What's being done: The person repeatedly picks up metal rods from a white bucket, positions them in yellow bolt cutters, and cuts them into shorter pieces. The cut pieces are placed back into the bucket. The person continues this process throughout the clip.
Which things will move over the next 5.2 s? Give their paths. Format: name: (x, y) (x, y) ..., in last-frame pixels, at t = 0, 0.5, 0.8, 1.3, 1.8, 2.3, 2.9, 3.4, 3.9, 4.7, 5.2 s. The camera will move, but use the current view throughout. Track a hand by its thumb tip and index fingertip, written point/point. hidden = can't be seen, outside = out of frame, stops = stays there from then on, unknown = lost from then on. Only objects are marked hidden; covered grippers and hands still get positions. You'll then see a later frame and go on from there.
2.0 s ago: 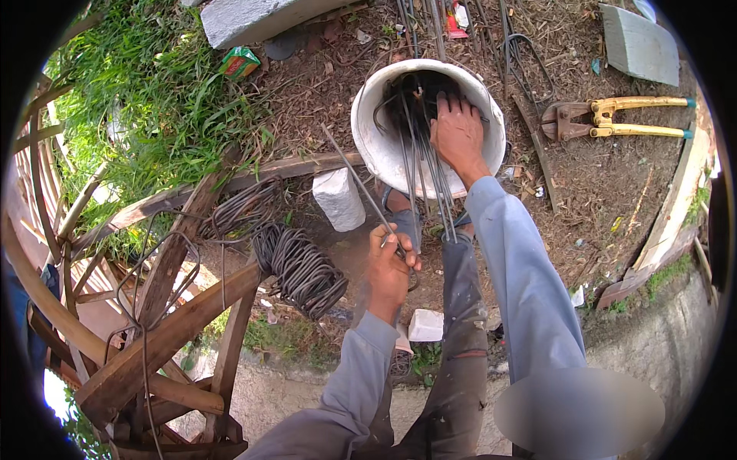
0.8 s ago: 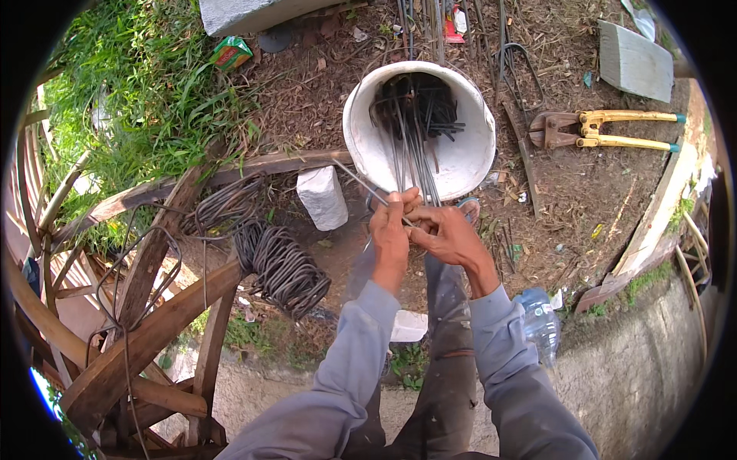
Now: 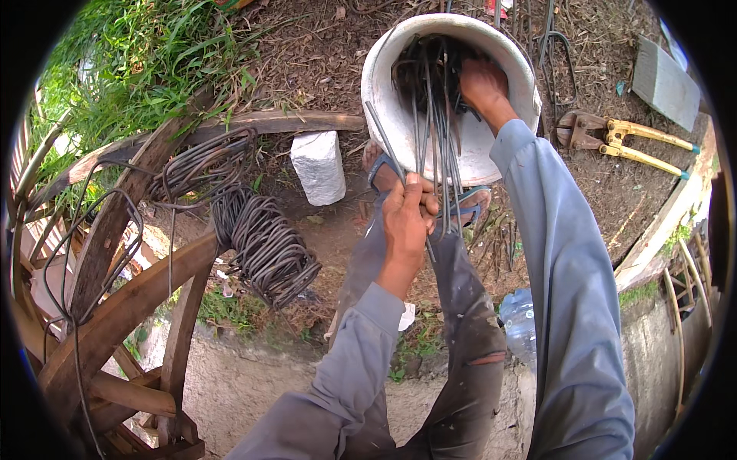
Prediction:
straight metal rod: (403, 181) (416, 185) (426, 189) (389, 184) (403, 195) (409, 178) (396, 179) (400, 180) (408, 179) stops
straight metal rod: hidden hidden hidden hidden hidden hidden hidden hidden (471, 155) (465, 145) (473, 183)
short metal rod: hidden (485, 126) (472, 157) (463, 138) hidden hidden hidden hidden hidden hidden hidden
pair of short metal rods: hidden hidden hidden hidden (469, 118) (484, 139) (471, 116) hidden hidden hidden hidden
long metal rod: hidden hidden hidden hidden hidden hidden (447, 151) (485, 150) (492, 154) (492, 143) (492, 143)
left hand: (413, 175)/(429, 190) (413, 175)/(426, 170) (426, 180)/(435, 172) (382, 174)/(394, 167) (395, 176)/(407, 172) (406, 172)/(415, 169) (393, 172)/(403, 168) (394, 172)/(405, 170) (405, 172)/(414, 168) (403, 172)/(411, 169) (406, 171)/(417, 168)
right hand: (464, 74)/(464, 67) (484, 137)/(481, 139) (472, 186)/(469, 177) (454, 162)/(461, 143) (465, 128)/(467, 131) (488, 157)/(477, 163) (443, 146)/(457, 149) (475, 136)/(479, 147) (491, 158)/(484, 157) (459, 143)/(466, 139) (472, 179)/(464, 173)

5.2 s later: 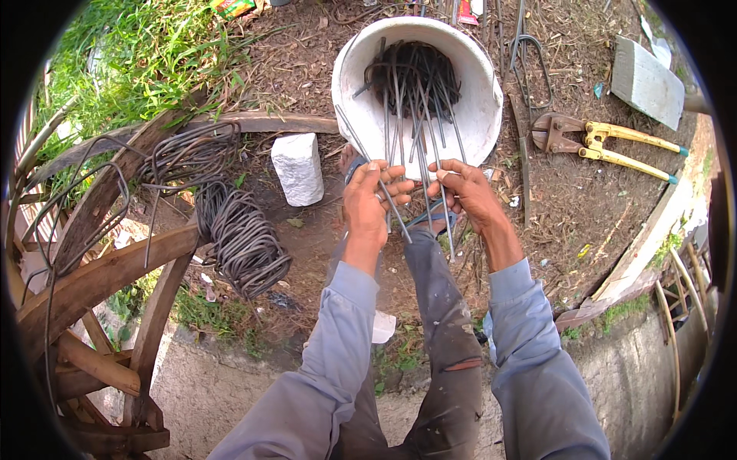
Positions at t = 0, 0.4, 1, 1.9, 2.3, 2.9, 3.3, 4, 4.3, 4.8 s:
straight metal rod: (375, 174) (383, 171) (381, 157) (379, 160) (383, 185) (439, 342) (569, 334) (587, 205) stops
straight metal rod: (439, 178) (421, 173) (397, 187) (393, 181) (399, 203) (462, 331) (582, 332) (585, 238) (607, 236) (593, 228)
left hand: (371, 165)/(383, 164) (383, 166)/(394, 163) (388, 168)/(394, 159) (387, 166)/(388, 159) (382, 173)/(354, 138) (487, 337)/(476, 331) (587, 329)/(577, 324) (589, 200)/(589, 201) (591, 190)/(589, 185) (587, 207)/(593, 208)
right hand: (437, 173)/(430, 170) (423, 198)/(422, 185) (409, 216)/(401, 207) (410, 226)/(401, 224) (423, 254)/(418, 250) (499, 333)/(498, 323) (626, 311)/(625, 300) (614, 250)/(596, 245) (625, 283)/(611, 278) (612, 269)/(602, 249)

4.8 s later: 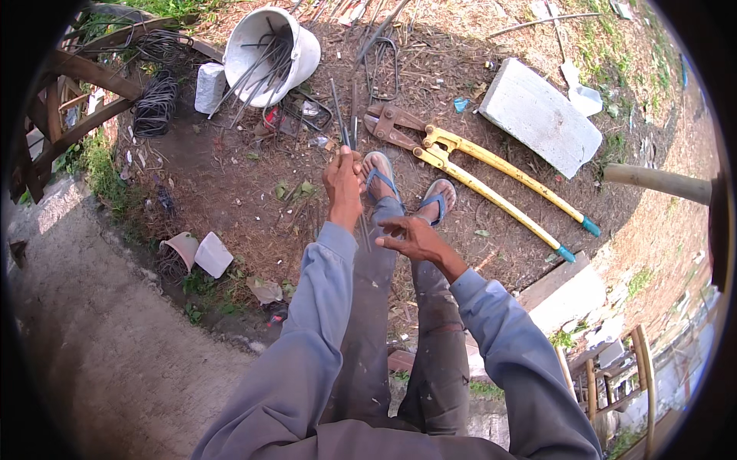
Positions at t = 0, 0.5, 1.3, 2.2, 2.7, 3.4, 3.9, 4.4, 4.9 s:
yellow bolt cutters: (446, 151) (447, 154) (437, 157) (450, 158) (442, 148) (465, 157) (453, 154) (439, 165) (422, 161)
straight metal rod: (347, 147) (340, 168) (357, 140) (371, 139) (376, 137) (366, 157) (365, 153) hidden hidden
straight metal rod: (355, 178) (342, 184) (361, 130) (382, 126) (382, 127) (376, 145) (376, 140) (362, 133) (344, 126)
left hand: (342, 148)/(357, 158) (340, 167)/(348, 171) (355, 145)/(360, 152) (379, 128)/(383, 134) (384, 121)/(387, 128) (387, 125)/(390, 127) (386, 127)/(386, 127) (368, 130)/(367, 131) (353, 125)/(350, 126)
right hand: (381, 242)/(384, 227) (477, 162)/(479, 144) (472, 197)/(483, 184) (505, 235)/(516, 245) (532, 244)/(547, 257) (536, 249)/(550, 250) (530, 245)/(546, 246) (570, 348)/(579, 346) (558, 290)/(566, 290)

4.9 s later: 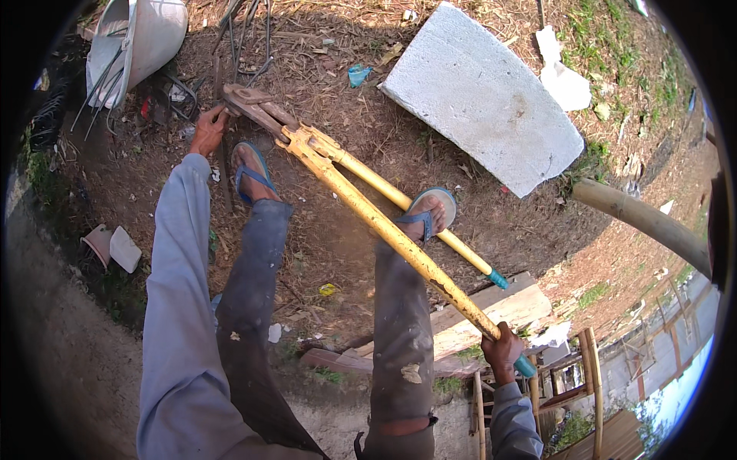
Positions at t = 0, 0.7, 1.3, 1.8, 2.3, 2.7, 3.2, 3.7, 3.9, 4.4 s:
yellow bolt cutters: (317, 153) (325, 152) (324, 154) (345, 153) (303, 151) (354, 154) (341, 148) (331, 135) (343, 128) (342, 142)
straight metal rod: hidden hidden hidden hidden (234, 130) (228, 143) (196, 148) (196, 131) (194, 131) hidden
straight metal rod: (219, 113) (214, 120) (214, 119) (233, 116) (247, 115) (242, 121) (218, 117) (216, 106) (218, 107) (239, 110)
left hand: (227, 111)/(229, 111) (223, 112)/(229, 111) (225, 113)/(227, 114) (240, 105)/(243, 110) (252, 103)/(258, 106) (248, 107)/(251, 108) (234, 99)/(234, 108) (235, 87)/(231, 95) (236, 87)/(229, 100) (252, 96)/(249, 115)
right hand: (486, 332)/(496, 334) (484, 305)/(493, 306) (482, 283)/(504, 261) (491, 339)/(506, 342) outside (465, 457)/(485, 458) (487, 299)/(509, 273) (487, 275)/(499, 271) (497, 281)/(510, 278) (513, 398)/(536, 394)

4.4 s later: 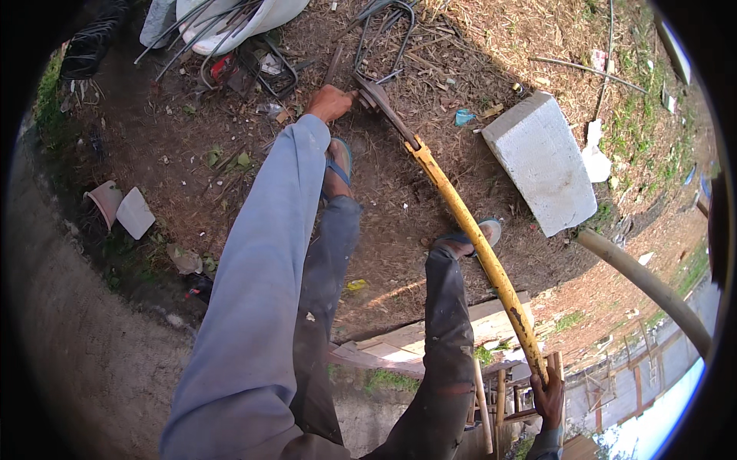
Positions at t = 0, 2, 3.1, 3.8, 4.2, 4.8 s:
yellow bolt cutters: (426, 161) (377, 155) (422, 169) (403, 165) (407, 166) (401, 158)
straight metal rod: (335, 100) (358, 129) (345, 111) (319, 107) stops
left hand: (355, 93)/(342, 108) (374, 113)/(374, 115) (356, 105)/(352, 101) (336, 104)/(335, 97) (338, 106)/(334, 98) (339, 99)/(334, 94)
right hand: (532, 377)/(544, 377) outside (484, 409)/(495, 405) (479, 347)/(486, 348) (485, 328)/(504, 311) (486, 294)/(500, 282)

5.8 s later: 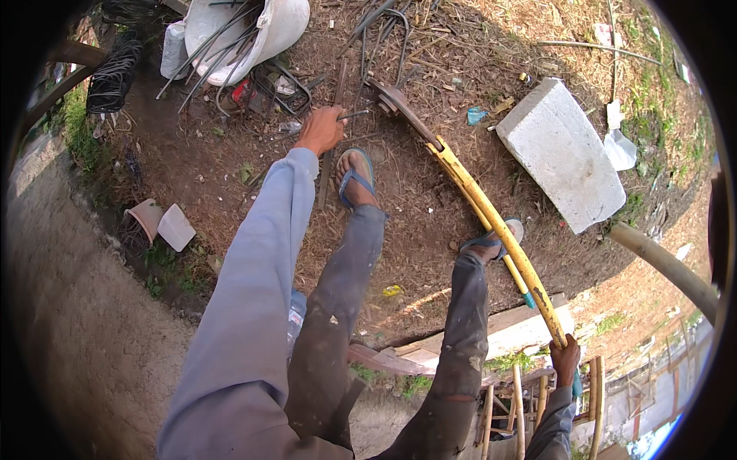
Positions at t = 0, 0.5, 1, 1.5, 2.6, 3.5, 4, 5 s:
yellow bolt cutters: (448, 159) (475, 156) (470, 146) stops
straight metal rod: (322, 122) (329, 146) (292, 162) (295, 152) (249, 146) (302, 149) (329, 155) (337, 154)
straight metal rod: (326, 122) (329, 147) (290, 164) (282, 154) stops
dark metal rod: hidden hidden hidden hidden (312, 116) (375, 160) (342, 170) (347, 172)
left hand: (347, 122)/(340, 116) (346, 142)/(345, 131) (297, 160)/(292, 162) (301, 149)/(294, 145) (297, 162)/(308, 160) (300, 154)/(295, 153) (321, 145)/(326, 140) (327, 137)/(335, 131)
right hand: (554, 343)/(562, 344) (565, 277)/(576, 273) (537, 238)/(541, 232) (416, 275)/(421, 271) (360, 216)/(364, 209) (364, 177)/(365, 178) (354, 198)/(355, 199) (383, 237)/(383, 236)

